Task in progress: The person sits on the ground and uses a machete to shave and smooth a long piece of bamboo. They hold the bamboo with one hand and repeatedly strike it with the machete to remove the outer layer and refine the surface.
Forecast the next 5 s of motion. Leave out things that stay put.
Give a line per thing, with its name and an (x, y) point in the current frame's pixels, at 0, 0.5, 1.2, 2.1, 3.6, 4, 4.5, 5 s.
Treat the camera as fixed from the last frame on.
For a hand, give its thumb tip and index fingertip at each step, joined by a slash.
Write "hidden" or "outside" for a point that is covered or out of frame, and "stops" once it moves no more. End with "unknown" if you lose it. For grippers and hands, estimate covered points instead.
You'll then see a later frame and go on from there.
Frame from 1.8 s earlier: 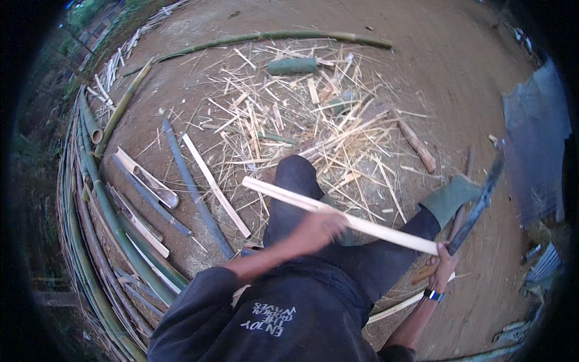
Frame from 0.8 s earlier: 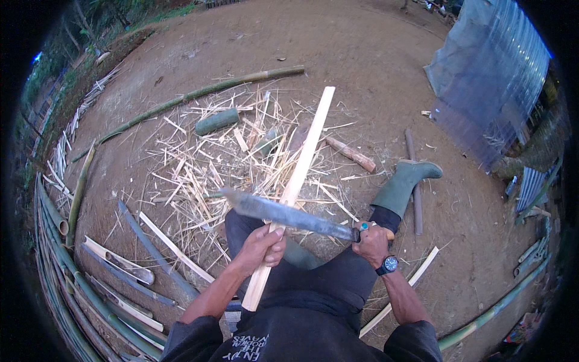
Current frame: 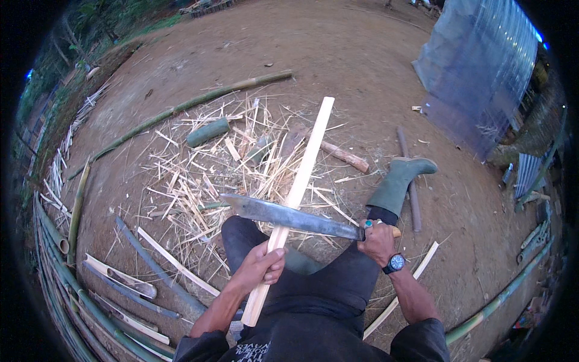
long pale bamboo slat: (289, 210) (303, 222) (308, 219) (311, 223) (312, 228) (323, 233) (322, 228) (313, 230)
machete with wooden handle: (308, 222) (359, 171) (408, 152) (375, 166) (348, 202) (381, 166) (411, 156) (384, 158)
left hand: (284, 251)/(287, 253) (282, 271)/(285, 274) (277, 280)/(280, 282) (286, 279)/(286, 279) (290, 277)/(292, 274) (290, 286)/(290, 285) (290, 287)/(294, 283) (286, 283)/(285, 280)
right hand: (365, 233)/(368, 223) (384, 215)/(389, 210) (411, 197)/(417, 192) (398, 208)/(404, 200) (392, 221)/(397, 214) (405, 208)/(412, 204) (415, 200)/(421, 201) (403, 204)/(408, 199)

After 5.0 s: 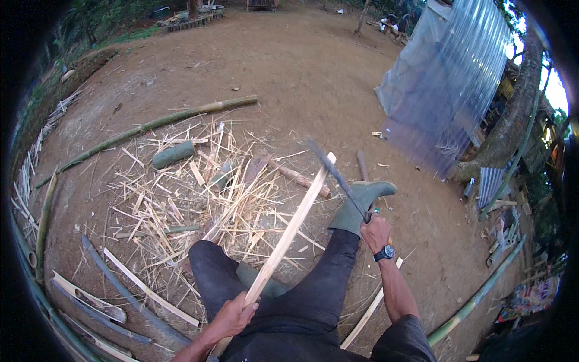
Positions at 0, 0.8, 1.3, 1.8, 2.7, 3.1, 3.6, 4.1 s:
long pale bamboo slat: (278, 254) (272, 248) (277, 254) (272, 247) (283, 247) (272, 232) (267, 238) (269, 232)
machete with wooden handle: (343, 184) (304, 231) (364, 179) (310, 223) (355, 166) (352, 211) (322, 188) (365, 177)
left hand: (256, 306)/(255, 303) (254, 296)/(246, 294) (252, 308)/(248, 301) (252, 295)/(250, 280) (254, 305)/(260, 306) (251, 289)/(261, 292) (246, 292)/(256, 296) (243, 294)/(254, 299)
right hand: (363, 226)/(368, 221) (347, 247)/(351, 238) (372, 214)/(377, 212) (351, 242)/(353, 231) (372, 208)/(376, 206) (350, 237)/(357, 232) (353, 224)/(357, 218) (374, 215)/(379, 211)

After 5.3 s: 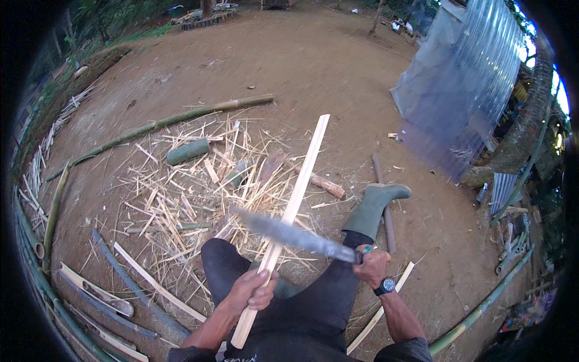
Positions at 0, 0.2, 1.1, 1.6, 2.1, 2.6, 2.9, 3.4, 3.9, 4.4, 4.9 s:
long pale bamboo slat: (283, 229) (283, 229) (282, 237) (278, 230) (277, 234) (284, 242) (273, 220) (268, 223) (275, 228) (275, 234) (280, 240)
machete with wooden handle: (308, 242) (308, 234) (385, 162) (305, 231) (312, 226) (371, 172) (354, 222) (288, 227) (306, 203) (307, 214) (331, 184)
left hand: (264, 271)/(276, 278) (265, 270)/(277, 275) (260, 287)/(271, 293) (272, 273)/(276, 275) (272, 279)/(276, 277) (268, 293)/(272, 293) (267, 267)/(273, 268) (264, 273)/(267, 270) (267, 278)/(270, 275) (266, 286)/(268, 284) (263, 294)/(266, 291)
right hand: (356, 263)/(360, 252) (357, 257)/(359, 242) (388, 206)/(393, 206) (357, 257)/(359, 244) (360, 247)/(362, 239) (381, 214)/(386, 211) (349, 236)/(355, 232) (340, 248)/(343, 239) (349, 237)/(353, 229) (351, 234)/(355, 226) (364, 217)/(371, 213)

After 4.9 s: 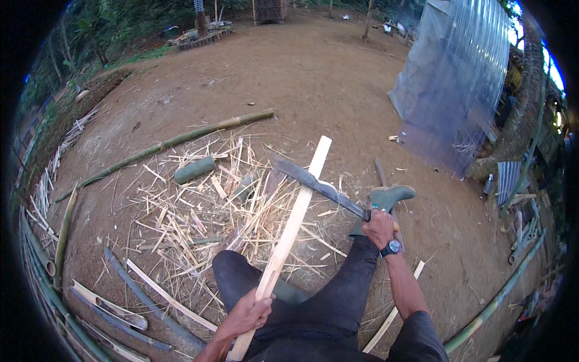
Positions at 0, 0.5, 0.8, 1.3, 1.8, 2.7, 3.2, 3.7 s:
machete with wooden handle: (330, 193) (323, 205) (334, 187) (355, 189) (326, 201) (366, 173) (302, 254) (380, 191)
left hand: (270, 300)/(273, 298) (270, 307)/(272, 305) (272, 309)/(273, 307) (267, 298)/(272, 298) (264, 301)/(270, 301) (262, 309)/(271, 311) (275, 286)/(279, 284) (271, 295)/(276, 291)
right hand: (366, 221)/(371, 217) (361, 229)/(366, 227) (367, 216)/(372, 216) (371, 231)/(378, 226) (361, 232)/(366, 225) (381, 208)/(386, 206) (351, 262)/(353, 250) (381, 222)/(387, 219)

